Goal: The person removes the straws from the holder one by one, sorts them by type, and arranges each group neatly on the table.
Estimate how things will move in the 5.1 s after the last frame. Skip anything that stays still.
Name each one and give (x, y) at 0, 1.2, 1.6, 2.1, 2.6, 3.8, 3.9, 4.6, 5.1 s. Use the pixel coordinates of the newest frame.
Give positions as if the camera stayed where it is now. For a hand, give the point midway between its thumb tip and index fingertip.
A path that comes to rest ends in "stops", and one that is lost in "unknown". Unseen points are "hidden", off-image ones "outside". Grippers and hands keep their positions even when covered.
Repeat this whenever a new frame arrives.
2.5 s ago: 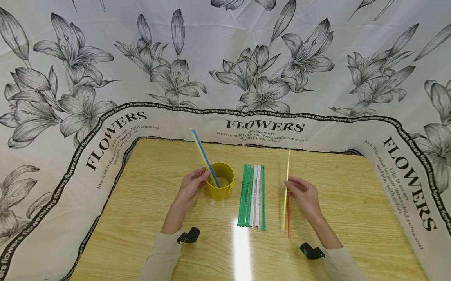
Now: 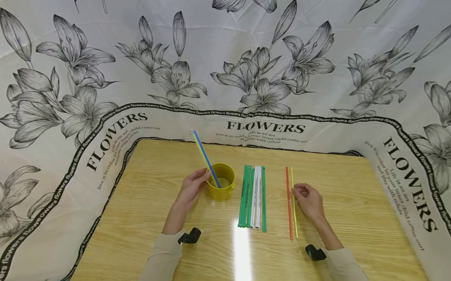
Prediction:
blue wrapped straw: (207, 158) (207, 158) (207, 158) (207, 158) (207, 158) (207, 158) (207, 159) (211, 158) (227, 154)
right hand: (300, 187) (281, 169) (271, 162) (257, 158) (245, 157) (217, 159) (216, 159) (218, 161) (232, 156)

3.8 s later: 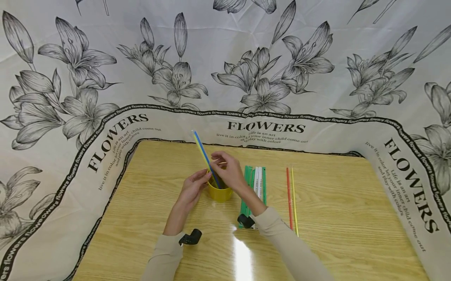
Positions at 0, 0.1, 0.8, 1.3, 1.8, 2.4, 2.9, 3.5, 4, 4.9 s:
blue wrapped straw: (208, 159) (208, 159) (212, 159) (227, 154) (242, 150) (253, 148) (262, 155) (270, 166) (277, 175) (294, 193)
right hand: (218, 159) (217, 159) (219, 161) (233, 156) (248, 148) (261, 142) (271, 150) (278, 161) (284, 169) (300, 183)

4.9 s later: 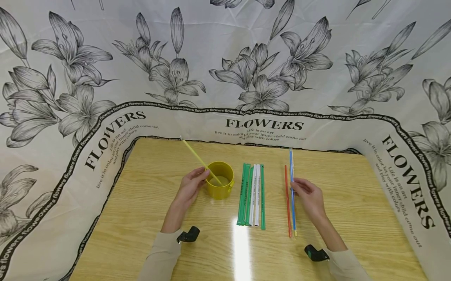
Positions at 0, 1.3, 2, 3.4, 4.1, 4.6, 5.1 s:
blue wrapped straw: (292, 190) (301, 200) (297, 198) (291, 193) stops
right hand: (298, 180) (305, 190) (302, 188) (280, 161) (257, 153) (242, 151) (226, 153)

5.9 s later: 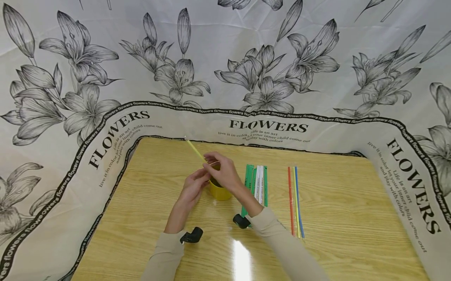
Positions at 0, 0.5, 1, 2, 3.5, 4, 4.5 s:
yellow wrapped straw: (205, 162) (213, 159) (230, 153) (251, 153) (282, 182) (292, 189) (302, 195)
right hand: (211, 160) (219, 157) (237, 148) (264, 142) (293, 168) (301, 175) (310, 180)

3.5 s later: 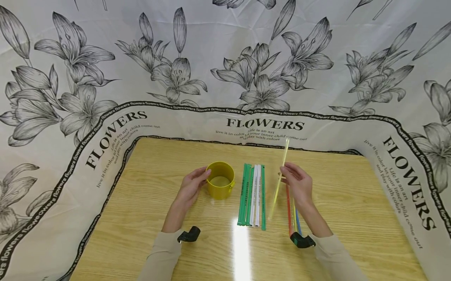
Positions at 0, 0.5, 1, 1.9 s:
yellow wrapped straw: (280, 180) (290, 186) (299, 192) (304, 197)
right hand: (290, 166) (298, 172) (307, 177) (310, 184)

